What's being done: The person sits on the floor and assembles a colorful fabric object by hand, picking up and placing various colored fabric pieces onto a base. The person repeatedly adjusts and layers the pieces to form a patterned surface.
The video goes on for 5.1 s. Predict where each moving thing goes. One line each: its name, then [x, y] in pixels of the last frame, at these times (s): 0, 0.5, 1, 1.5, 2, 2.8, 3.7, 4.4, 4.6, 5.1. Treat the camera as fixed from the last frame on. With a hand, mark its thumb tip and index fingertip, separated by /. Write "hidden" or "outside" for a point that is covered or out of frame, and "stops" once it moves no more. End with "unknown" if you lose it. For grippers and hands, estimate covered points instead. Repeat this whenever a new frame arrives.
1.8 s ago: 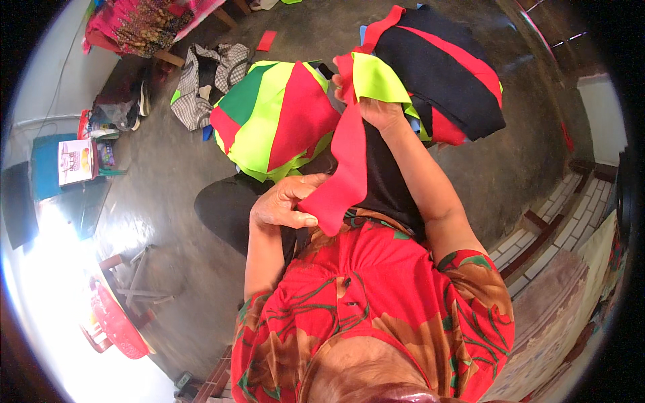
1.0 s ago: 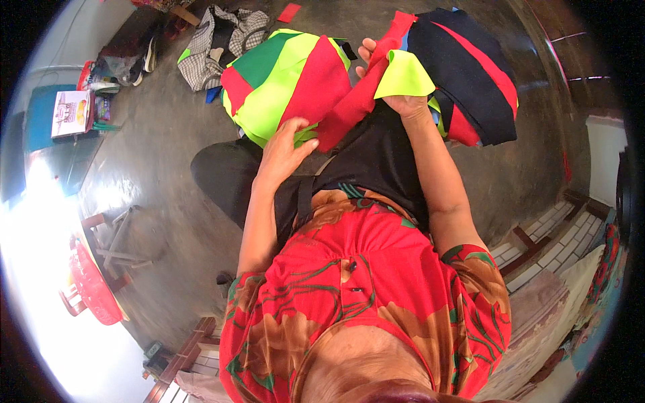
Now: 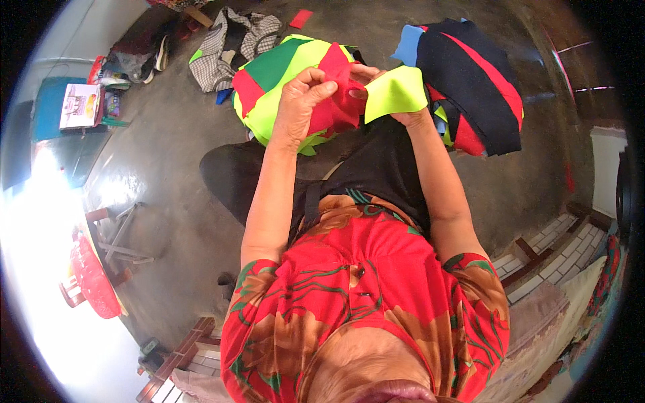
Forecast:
long red fabric strip: [345, 89] [270, 74] [255, 83] [273, 157] [264, 147] [218, 114] [231, 35] outside [288, 3] [290, 79]
left hand: [332, 84]/[329, 81] [234, 46]/[232, 44] [224, 51]/[231, 42] [255, 139]/[249, 133] [252, 163]/[243, 156] [183, 100]/[194, 94] outside outside outside [252, 106]/[255, 103]
right hand: [392, 78]/[364, 74] [390, 75]/[364, 77] [387, 78]/[362, 81] [382, 83]/[359, 86] [385, 80]/[359, 82] stops

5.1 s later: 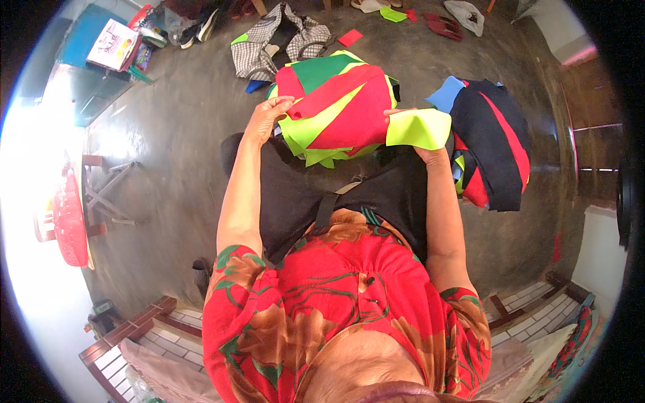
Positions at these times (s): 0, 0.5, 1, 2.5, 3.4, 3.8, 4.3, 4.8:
long red fabric strip: [331, 91] [321, 96] [320, 99] [325, 93] [353, 75] [331, 84] stops
left hand: [289, 104]/[292, 102] [284, 120]/[282, 117] [284, 118]/[280, 118] [366, 83]/[357, 73] [364, 47]/[356, 37] [321, 114]/[314, 98] [323, 126]/[310, 107] [320, 126]/[304, 105]
right hand: [416, 114]/[400, 115] [418, 116]/[401, 113] [419, 117]/[401, 115] [407, 132]/[389, 132] [408, 130]/[391, 128] [411, 124]/[392, 123] [415, 117]/[399, 114] [412, 117]/[402, 112]

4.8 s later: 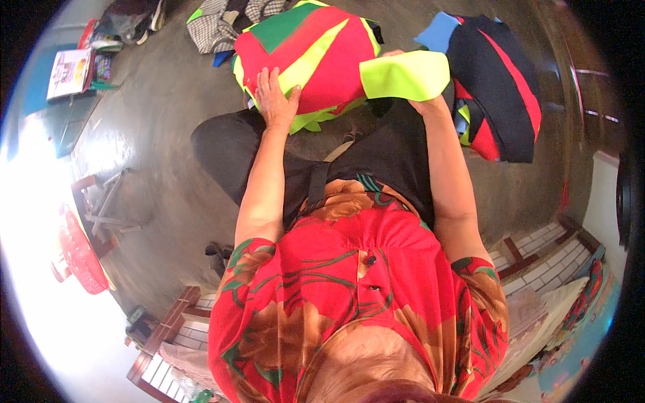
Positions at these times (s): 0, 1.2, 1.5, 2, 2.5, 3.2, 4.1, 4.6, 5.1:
neon yellow fabric piece: [406, 76] [366, 80] [304, 81] [293, 82] [270, 33] [290, 77] [288, 81] stops
left hand: [297, 88]/[274, 69] [344, 86]/[347, 78] [285, 80]/[290, 77] [271, 78]/[268, 71] [260, 64]/[268, 51] [288, 107]/[292, 102] [292, 93]/[287, 73] unknown
right hand: [401, 65]/[388, 60] [365, 89]/[365, 69] [361, 88]/[356, 75] [363, 85]/[359, 78] [364, 84]/[359, 77] [365, 81]/[358, 75] [361, 86]/[355, 80] [362, 88]/[357, 82] [469, 86]/[492, 56]

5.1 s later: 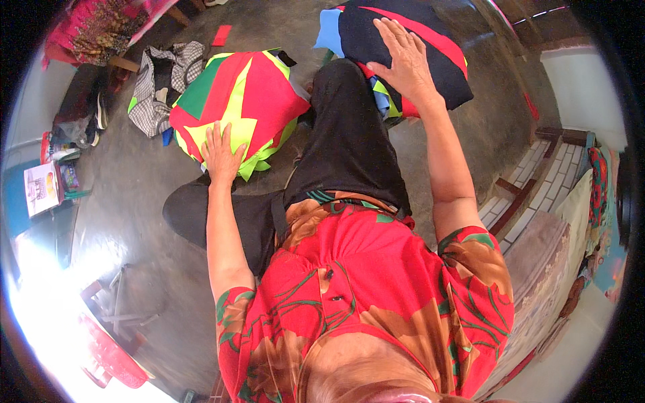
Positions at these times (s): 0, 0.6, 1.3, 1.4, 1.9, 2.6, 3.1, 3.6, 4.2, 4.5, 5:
navy and red fabric pieces: [408, 50] [408, 50] [408, 50] [408, 50] [406, 34] [320, 69] [290, 113] [234, 104] [239, 112] stops
right hand: [373, 62]/[376, 23] [369, 66]/[376, 33] [375, 66]/[376, 35] [377, 63]/[376, 36] [401, 43]/[397, 34] [373, 60]/[343, 36] [334, 69]/[315, 57] [283, 56]/[277, 58] [320, 85]/[314, 79] stops

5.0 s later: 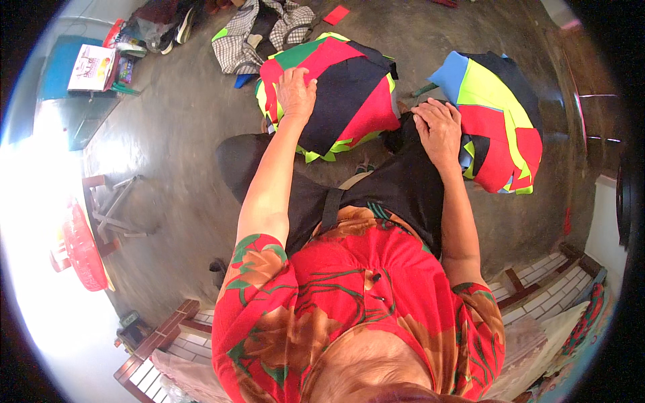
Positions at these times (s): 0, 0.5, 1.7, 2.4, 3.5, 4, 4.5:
small red fabric piece: [529, 147] [529, 147] [529, 147] [529, 147] [529, 144] [543, 149] [427, 140]
left hand: [313, 83]/[305, 72] [317, 74]/[311, 69] [340, 22]/[340, 12] [329, 118]/[325, 100] [328, 117]/[324, 98] [328, 118]/[324, 99] [376, 142]/[387, 133]
right hand: [419, 116]/[418, 110] [418, 116]/[417, 111] [418, 116]/[418, 110] [414, 116]/[413, 112] [516, 147]/[526, 141] [550, 157]/[548, 151] [456, 137]/[445, 122]

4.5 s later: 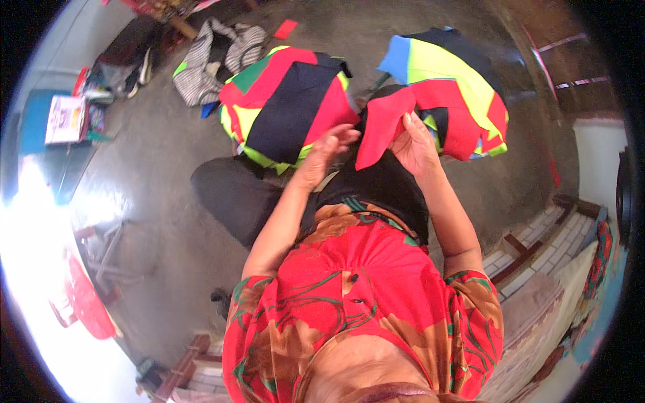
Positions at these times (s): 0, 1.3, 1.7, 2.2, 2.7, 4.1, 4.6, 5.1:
small red fabric piece: [384, 123] [319, 113] [324, 109] stops
left hand: [338, 138]/[348, 128] [311, 126]/[305, 116] [313, 123]/[306, 116] [294, 109]/[281, 102] [307, 85]/[299, 87] [307, 132]/[298, 107] stops
right hand: [412, 113]/[398, 102] [361, 127]/[350, 123] [362, 127]/[351, 124] [361, 127]/[350, 126] [359, 128]/[348, 128] [378, 139]/[368, 134] [481, 88]/[491, 77] [460, 63]/[463, 55]

